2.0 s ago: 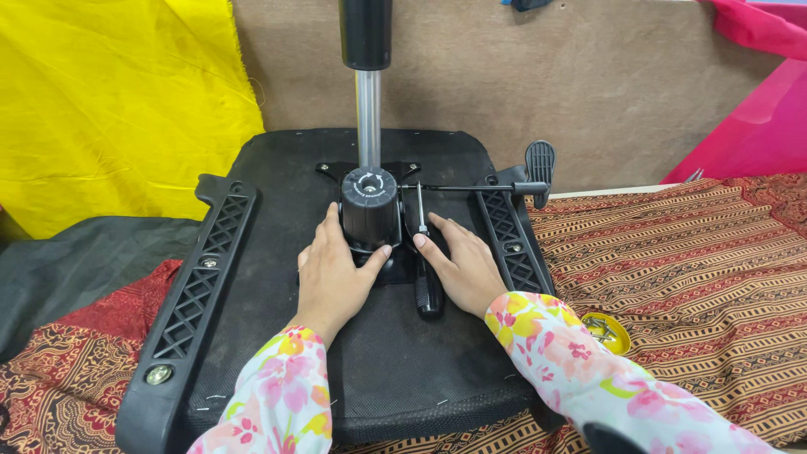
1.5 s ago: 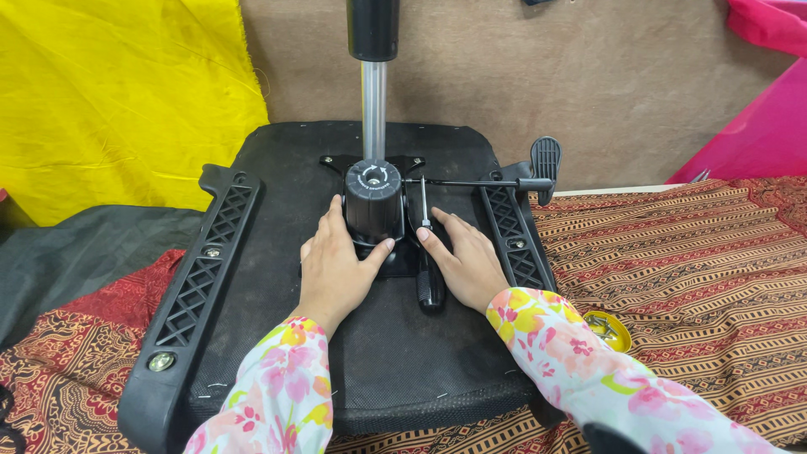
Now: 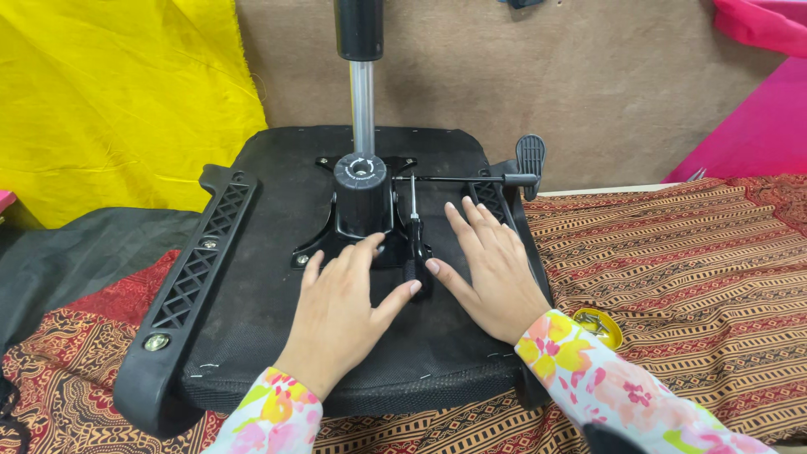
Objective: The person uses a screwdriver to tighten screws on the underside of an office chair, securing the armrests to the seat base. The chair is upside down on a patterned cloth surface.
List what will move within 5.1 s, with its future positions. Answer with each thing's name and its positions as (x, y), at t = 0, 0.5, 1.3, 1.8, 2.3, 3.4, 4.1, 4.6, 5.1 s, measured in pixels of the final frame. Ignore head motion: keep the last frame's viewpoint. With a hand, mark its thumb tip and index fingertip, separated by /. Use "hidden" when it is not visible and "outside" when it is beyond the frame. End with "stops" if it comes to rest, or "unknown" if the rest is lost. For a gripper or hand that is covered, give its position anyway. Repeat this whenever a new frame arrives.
black-handled screwdriver: (416, 245) (416, 245) (510, 218) (551, 166) (550, 162) (541, 157) (537, 161) (549, 162) (523, 166)
left hand: (413, 289)/(375, 236) (454, 286)/(413, 234) (504, 292)/(455, 219) (497, 223)/(501, 213) (506, 222)/(512, 218) (510, 229)/(509, 226) (497, 220)/(497, 199) (413, 185)/(374, 156) (396, 182)/(367, 152)
right hand: (434, 266)/(454, 204) (459, 268)/(476, 223) (535, 212)/(530, 193) (568, 121)/(590, 105) (554, 114)/(576, 97) (526, 97)/(555, 98) (537, 88)/(546, 97) (565, 56)/(564, 98) (518, 69)/(526, 103)

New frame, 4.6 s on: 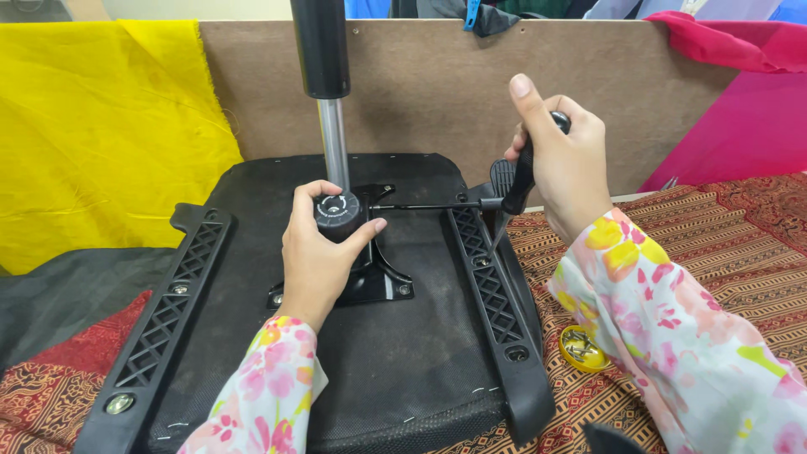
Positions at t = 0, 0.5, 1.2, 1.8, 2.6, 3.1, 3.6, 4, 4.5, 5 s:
black-handled screwdriver: (521, 185) (492, 191) (506, 188) (498, 188) (522, 184) (531, 187) (529, 207) (524, 219) (527, 221) (510, 220)
left hand: (379, 221)/(337, 194) (362, 218)/(330, 189) (362, 218)/(330, 191) (362, 218)/(337, 194) (529, 317)/(445, 246) (504, 304)/(465, 254) outside/(503, 347) (473, 413)/(508, 341) (484, 429)/(515, 347) (481, 424)/(516, 342)
right hand: (521, 88)/(524, 128) (476, 101)/(487, 134) (506, 75)/(499, 96) (485, 77)/(477, 102) (513, 119)/(523, 129) (531, 104)/(546, 134) (516, 134)/(529, 160) (541, 122)/(527, 163) (529, 139)/(532, 161) (494, 145)/(515, 170)

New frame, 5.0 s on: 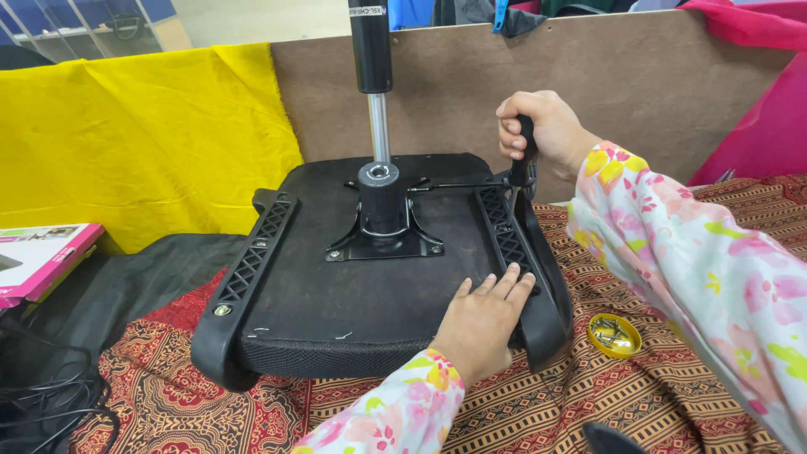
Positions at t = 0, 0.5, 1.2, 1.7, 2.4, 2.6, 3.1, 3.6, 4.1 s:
black-handled screwdriver: (520, 169) (523, 162) (520, 160) (564, 157) (387, 150) (319, 128) (249, 155) (243, 154) (249, 157)
left hand: (498, 344)/(528, 274) (498, 357)/(525, 280) (498, 355)/(527, 278) (504, 362)/(530, 279) (307, 261)/(303, 266) (292, 260)/(302, 279) (258, 253)/(268, 260) (264, 251)/(274, 259) (271, 251)/(279, 257)
right hand: (504, 108)/(522, 127) (512, 86)/(520, 100) (504, 76)/(497, 85) (547, 136)/(542, 160) (354, 102)/(369, 106) (303, 56)/(317, 85) (227, 94)/(247, 116) (220, 96)/(241, 119) (252, 83)/(253, 135)

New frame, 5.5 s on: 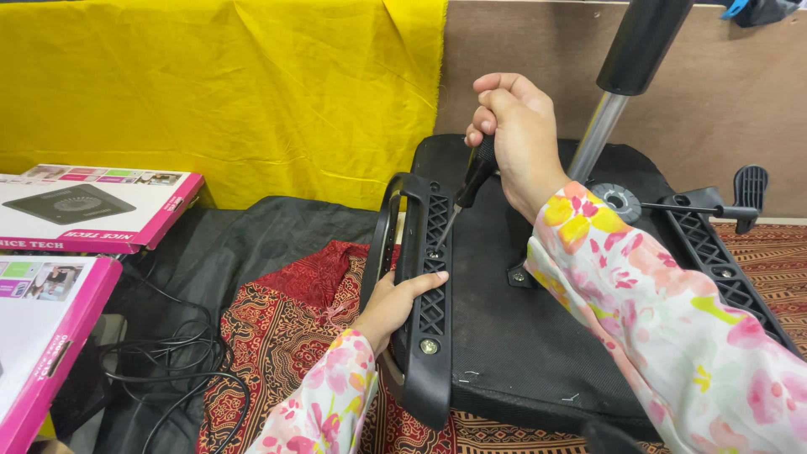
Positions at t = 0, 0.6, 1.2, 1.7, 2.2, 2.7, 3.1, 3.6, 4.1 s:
left hand: (440, 278)/(437, 278) (439, 273)/(436, 276) (442, 274)/(438, 274) (444, 272)/(441, 281) (445, 273)/(436, 282) (445, 273)/(442, 289) (444, 272)/(444, 286) (442, 261)/(407, 215) (451, 237)/(443, 232)
right hand: (488, 94)/(480, 89) (457, 113)/(465, 124) (457, 158)/(481, 152) (459, 162)/(497, 151) (475, 166)/(491, 156) (467, 165)/(504, 161) (466, 174)/(473, 168) (472, 181)/(470, 176) (434, 140)/(451, 121)

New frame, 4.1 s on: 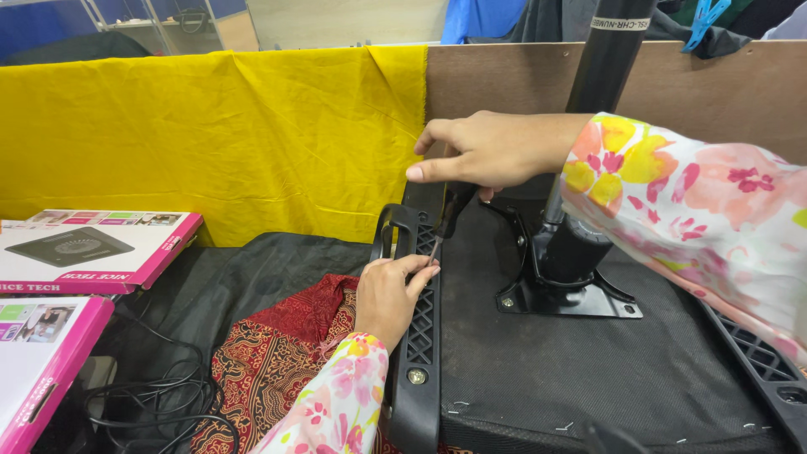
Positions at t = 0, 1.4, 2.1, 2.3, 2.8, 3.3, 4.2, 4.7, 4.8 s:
right hand: (414, 175)/(432, 158) (436, 195)/(467, 192) (434, 206)/(445, 180) (422, 183)/(436, 150) (450, 215)/(469, 196) (449, 215)/(457, 195) (449, 201)/(464, 189) (425, 200)/(454, 185) (433, 204)/(454, 187)

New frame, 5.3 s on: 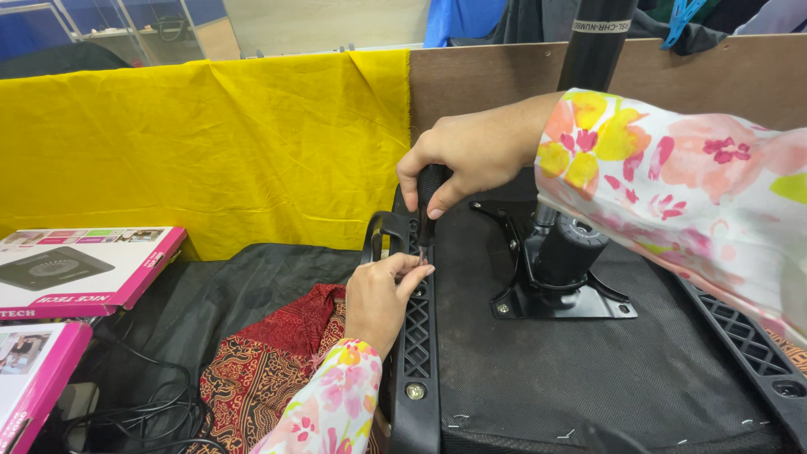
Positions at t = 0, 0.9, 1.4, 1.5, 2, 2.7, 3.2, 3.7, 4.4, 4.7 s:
black-handled screwdriver: (426, 222) (424, 227) (429, 223) (429, 223) (424, 224) (421, 230) (428, 234) (438, 238) (439, 227) (436, 226)
left hand: (430, 266)/(420, 261) (432, 268)/(415, 270) (432, 269)/(414, 270) (431, 267)/(414, 270) (425, 269)/(414, 268) (426, 270)/(411, 271) (424, 279)/(417, 274) stops
right hand: (434, 221)/(415, 204) (417, 217)/(423, 201) (400, 196)/(435, 170) (406, 202)/(445, 188) (396, 210)/(453, 194) (379, 216)/(433, 197) (413, 223)/(419, 204) (398, 154)/(402, 156) (404, 139)/(416, 178) (397, 142)/(411, 179)

